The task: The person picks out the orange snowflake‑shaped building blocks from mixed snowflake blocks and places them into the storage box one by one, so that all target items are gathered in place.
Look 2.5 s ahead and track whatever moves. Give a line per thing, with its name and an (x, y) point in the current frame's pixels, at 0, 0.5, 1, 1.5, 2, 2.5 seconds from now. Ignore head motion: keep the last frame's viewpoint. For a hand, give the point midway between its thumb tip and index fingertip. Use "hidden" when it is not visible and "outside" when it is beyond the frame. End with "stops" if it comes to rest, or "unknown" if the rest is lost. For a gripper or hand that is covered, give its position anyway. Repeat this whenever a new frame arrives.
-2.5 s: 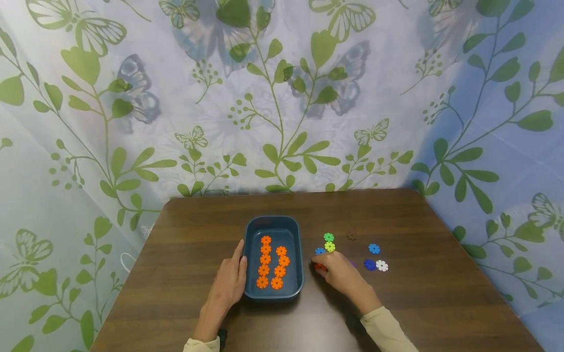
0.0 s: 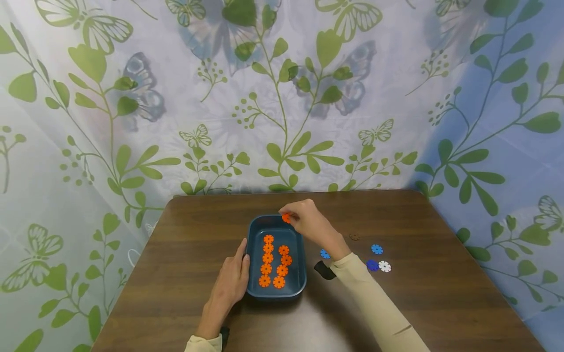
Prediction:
orange snowflake block: (285, 217) (276, 225) (281, 236) (281, 236) (281, 236) (285, 244)
right hand: (288, 216) (279, 220) (281, 229) (281, 231) (281, 230) (283, 238)

